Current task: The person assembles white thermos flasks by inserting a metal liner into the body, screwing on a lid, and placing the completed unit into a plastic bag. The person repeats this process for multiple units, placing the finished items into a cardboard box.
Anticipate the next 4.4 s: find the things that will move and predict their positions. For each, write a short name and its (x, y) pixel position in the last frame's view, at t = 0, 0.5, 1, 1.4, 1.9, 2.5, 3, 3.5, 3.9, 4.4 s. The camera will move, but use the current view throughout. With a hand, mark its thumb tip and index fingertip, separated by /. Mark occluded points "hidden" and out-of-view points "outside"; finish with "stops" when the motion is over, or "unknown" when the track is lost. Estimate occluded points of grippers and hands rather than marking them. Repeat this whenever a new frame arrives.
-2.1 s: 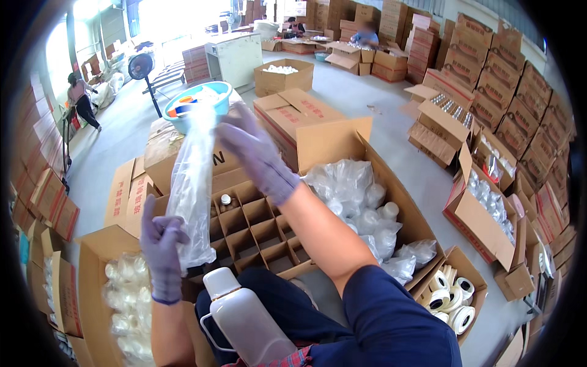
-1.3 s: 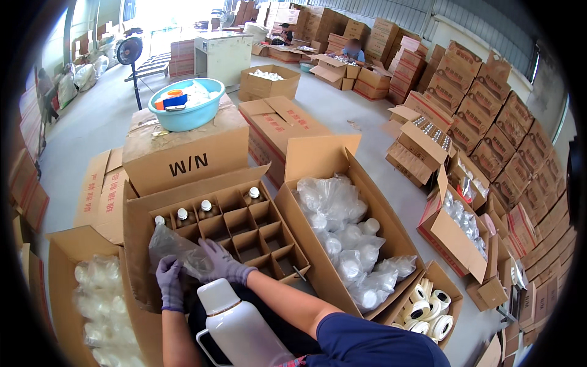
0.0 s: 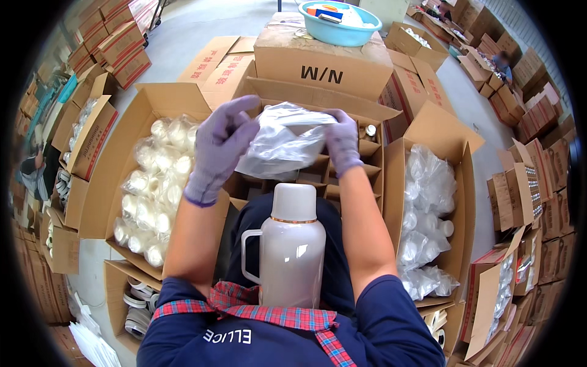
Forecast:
clear plastic bag: (283, 140) (286, 177) (278, 220) (301, 264) (468, 247) (441, 256) (447, 247) stops
white thermos flask with handle: (292, 252) (292, 252) (288, 261) (298, 276) (465, 244) (440, 258) (446, 248) stops
white thermos flask with handle: (438, 228) (438, 228) (438, 228) (438, 228) (438, 228) (438, 228) (441, 235) (364, 205) (295, 221) (293, 219)
white thermos cup lid: (446, 228) (446, 228) (446, 228) (446, 228) (446, 228) (446, 228) (449, 234) (428, 239) hidden hidden
left hand: (254, 128)/(253, 100) (238, 198)/(245, 194) (238, 290)/(241, 287) (243, 248)/(239, 222) (290, 254)/(302, 240) (208, 184)/(204, 175) (208, 195)/(207, 187) (307, 206)/(289, 149) (297, 217)/(291, 199) (244, 169)/(258, 163)
right hand: (319, 117)/(322, 108) (327, 178)/(322, 166) (324, 276)/(320, 266) (296, 235)/(285, 214) (460, 262)/(466, 250) (427, 236)/(427, 238) (426, 217)/(433, 214) (403, 204)/(393, 203) (357, 147)/(359, 139) (369, 130)/(373, 119)

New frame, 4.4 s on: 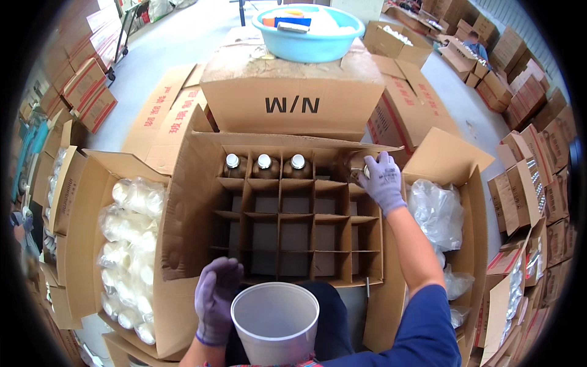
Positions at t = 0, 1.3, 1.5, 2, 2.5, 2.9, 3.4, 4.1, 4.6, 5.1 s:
white thermos flask with handle: (275, 326) (338, 358) (350, 350) (332, 348) outside outside (306, 322) (349, 312) (315, 360) (312, 348)
left hand: (206, 273)/(221, 259) (268, 359)/(276, 340) outside outside outside unknown
right hand: (362, 174)/(367, 160) (367, 358)/(361, 347) (367, 342)/(365, 334) (356, 345)/(357, 326) (336, 340)/(339, 303) (332, 332)/(337, 301) (338, 319)/(343, 294) (374, 315)/(376, 296) (381, 329)/(385, 306) (368, 318)/(371, 289)

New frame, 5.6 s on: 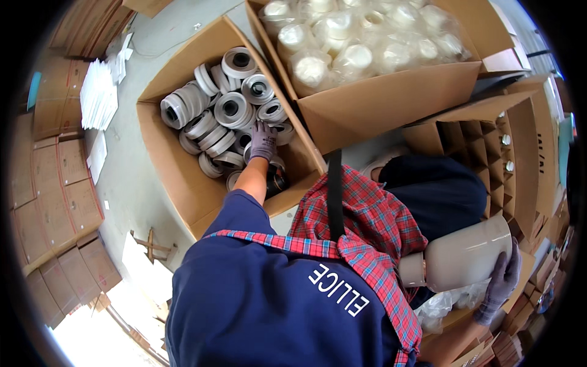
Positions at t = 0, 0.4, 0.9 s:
white thermos flask with handle: (466, 255) (476, 277) (476, 277)
round threaded thermos base cap: (257, 150) (359, 124) (538, 287)
left hand: (273, 144)/(268, 127) (344, 140)/(347, 102) (518, 287)/(536, 273)
right hand: (505, 254)/(513, 240) (437, 282)/(459, 265) (521, 271)/(526, 253)

